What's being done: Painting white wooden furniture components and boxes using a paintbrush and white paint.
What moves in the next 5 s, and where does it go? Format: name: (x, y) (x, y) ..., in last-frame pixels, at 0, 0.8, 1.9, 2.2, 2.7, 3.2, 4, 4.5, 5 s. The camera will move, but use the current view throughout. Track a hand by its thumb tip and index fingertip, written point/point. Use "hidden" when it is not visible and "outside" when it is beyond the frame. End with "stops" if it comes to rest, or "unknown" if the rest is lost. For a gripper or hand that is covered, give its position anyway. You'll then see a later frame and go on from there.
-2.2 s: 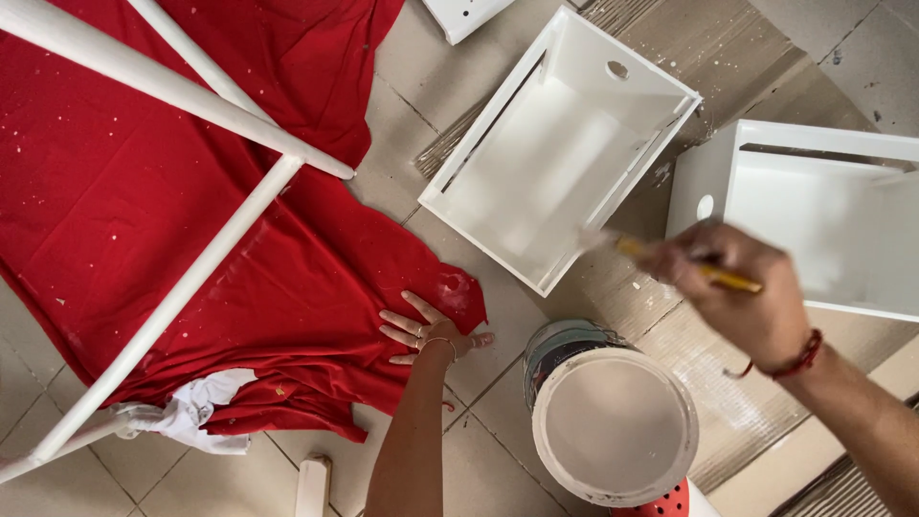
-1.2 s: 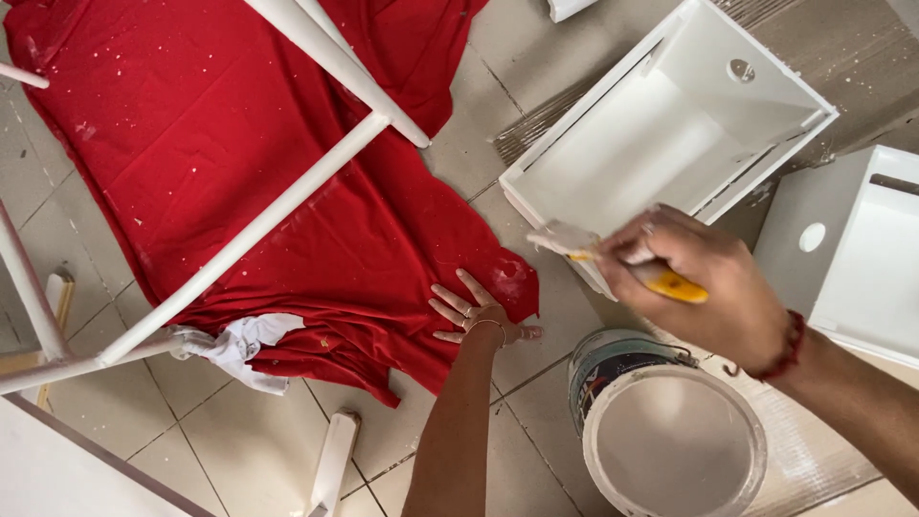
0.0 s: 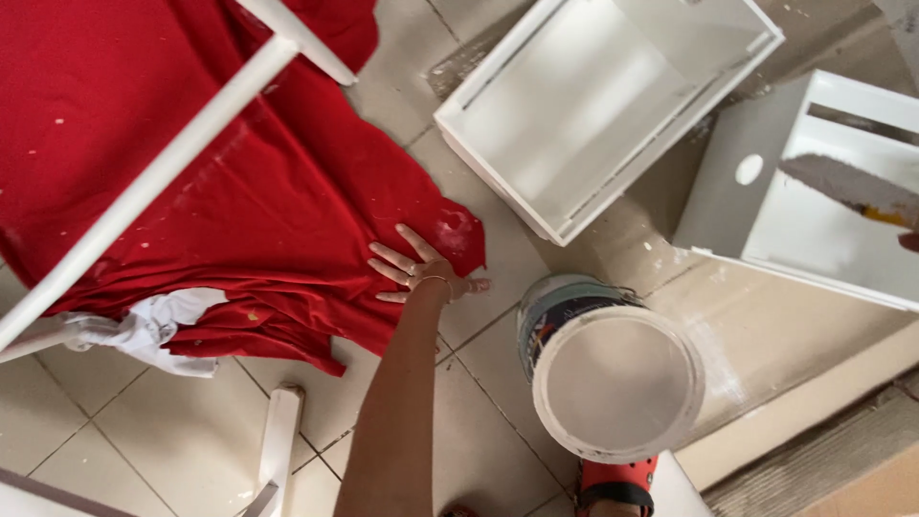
yellow-handled paintbrush: (879, 210) (868, 253) outside outside outside outside outside outside outside
left hand: (496, 286)/(399, 229) (495, 285)/(399, 227) (496, 285)/(397, 227) (494, 283)/(395, 227) (489, 280)/(395, 227) (478, 276)/(386, 228) (474, 277)/(383, 229) (472, 287)/(413, 269) (479, 276)/(386, 228)
right hand: (871, 214)/(872, 220) (849, 227)/(864, 254) outside outside outside outside outside outside outside

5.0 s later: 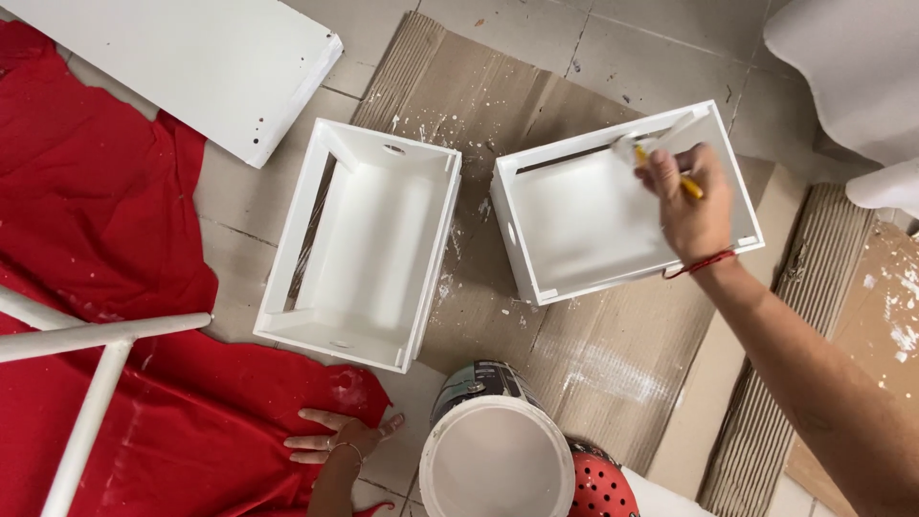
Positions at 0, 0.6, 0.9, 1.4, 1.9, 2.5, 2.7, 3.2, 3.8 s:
yellow-handled paintbrush: (656, 165) (561, 212) (568, 219) (569, 213) (750, 150) (654, 356) (762, 320) (691, 320) (822, 252)
left hand: (402, 407)/(296, 418) (405, 411)/(298, 419) (405, 410)/(298, 419) (405, 412)/(299, 418) (405, 413)/(299, 420) (401, 414)/(297, 418) (401, 415)/(298, 418) (402, 409)/(297, 416) (400, 420)/(352, 431)
right hand: (659, 156)/(669, 170) (552, 232)/(568, 231) (564, 223)/(584, 232) (560, 224)/(573, 218) (758, 141)/(741, 161) (660, 365)/(676, 378) (772, 315)/(783, 349) (699, 323)/(684, 326) (836, 222)/(838, 258)

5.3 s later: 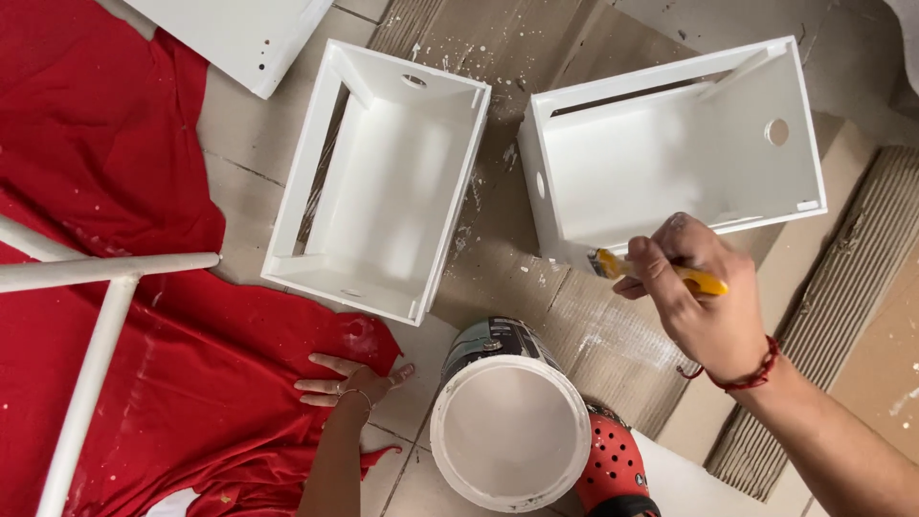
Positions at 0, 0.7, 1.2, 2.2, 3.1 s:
yellow-handled paintbrush: (646, 271) (660, 241) (657, 244) (599, 315) (787, 279)
left hand: (414, 360)/(308, 362) (412, 364)/(305, 362) (412, 360)/(304, 365) (409, 374)/(357, 366) (405, 372)/(364, 377)
right hand: (638, 248)/(650, 277) (665, 205)/(675, 234) (664, 205)/(678, 239) (590, 325)/(604, 324) (802, 279)/(808, 284)

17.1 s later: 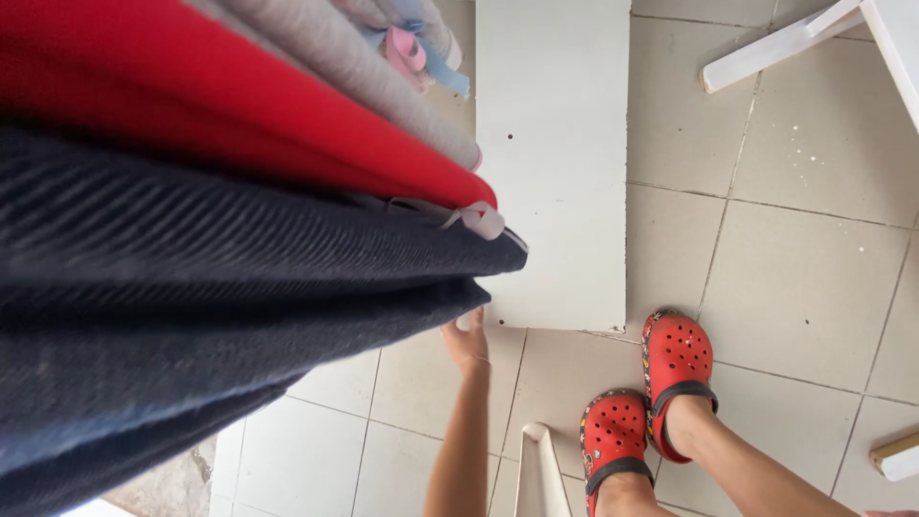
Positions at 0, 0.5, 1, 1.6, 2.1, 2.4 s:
long white board with casters: (553, 151) (561, 116) (568, 133) (660, 102) (678, 34) outside
left hand: (483, 306)/(462, 308) (519, 297)/(485, 284) (548, 347)/(515, 345) (678, 383)/(654, 355) (668, 391)/(630, 332) outside/(895, 354)

